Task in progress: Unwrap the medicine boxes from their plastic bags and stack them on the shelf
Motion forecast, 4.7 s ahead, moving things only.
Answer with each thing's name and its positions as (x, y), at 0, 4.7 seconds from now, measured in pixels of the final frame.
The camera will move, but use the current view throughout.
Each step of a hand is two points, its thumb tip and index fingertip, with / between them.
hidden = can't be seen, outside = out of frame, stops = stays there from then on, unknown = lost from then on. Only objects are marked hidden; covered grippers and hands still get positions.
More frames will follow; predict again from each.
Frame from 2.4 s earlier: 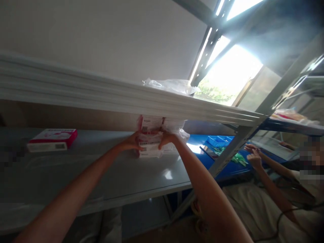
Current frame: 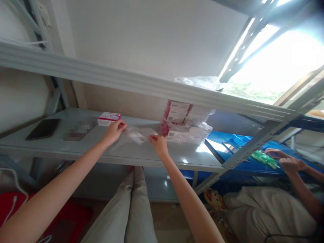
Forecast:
clear plastic bag: (138, 135) (134, 146)
left hand: (125, 126)/(124, 127) (128, 151)/(129, 143)
right hand: (150, 137)/(148, 138) (145, 156)/(139, 143)

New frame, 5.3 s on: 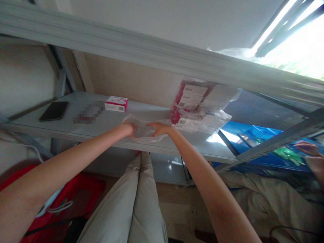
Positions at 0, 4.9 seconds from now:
pink and white medicine box: (116, 103) (124, 96)
left hand: (136, 141)/(138, 130) (122, 98)/(118, 87)
right hand: (153, 138)/(144, 126) (127, 97)/(128, 97)

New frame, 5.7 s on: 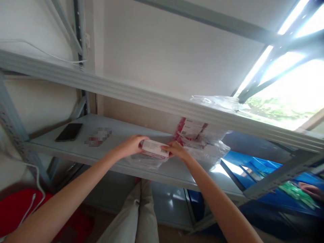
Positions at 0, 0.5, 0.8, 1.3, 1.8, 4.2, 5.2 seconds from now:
pink and white medicine box: (155, 149) (150, 151) (150, 151) stops
clear plastic bag: (146, 161) (146, 161) (146, 161) (148, 148) (149, 147) (148, 147) (144, 148)
left hand: (145, 151)/(150, 141) (137, 155)/(143, 149) (135, 154)/(140, 147) (134, 140)/(133, 141) (135, 129)/(138, 133) (146, 144)/(149, 143) (142, 140)/(144, 142)
right hand: (160, 148)/(162, 152) (153, 153)/(155, 146) (152, 154)/(156, 146) (168, 152)/(162, 148) (174, 142)/(171, 141) (153, 136)/(151, 144) (149, 142)/(147, 144)

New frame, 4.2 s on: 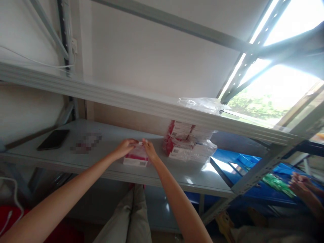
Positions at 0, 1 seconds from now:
right hand: (142, 139)/(140, 147) (138, 145)/(136, 147)

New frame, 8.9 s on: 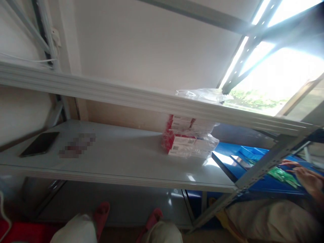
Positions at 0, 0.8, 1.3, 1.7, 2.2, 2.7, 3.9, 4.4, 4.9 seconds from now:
pink and white medicine box: (182, 139) (182, 139) (185, 135) (186, 139) (146, 146) (127, 155) (125, 155) (128, 156) (124, 155)
clear plastic bag: (181, 138) (181, 138) (184, 133) (185, 137) (147, 144) (127, 150) (120, 148) (125, 148) (126, 151)
left hand: (117, 214)/(119, 207) (169, 144)/(174, 143) (185, 134)/(182, 132) (185, 130)/(185, 130) (146, 134)/(148, 134) (121, 146)/(122, 140) (91, 138)/(94, 141) (119, 158)/(125, 156) (117, 167)/(122, 166)

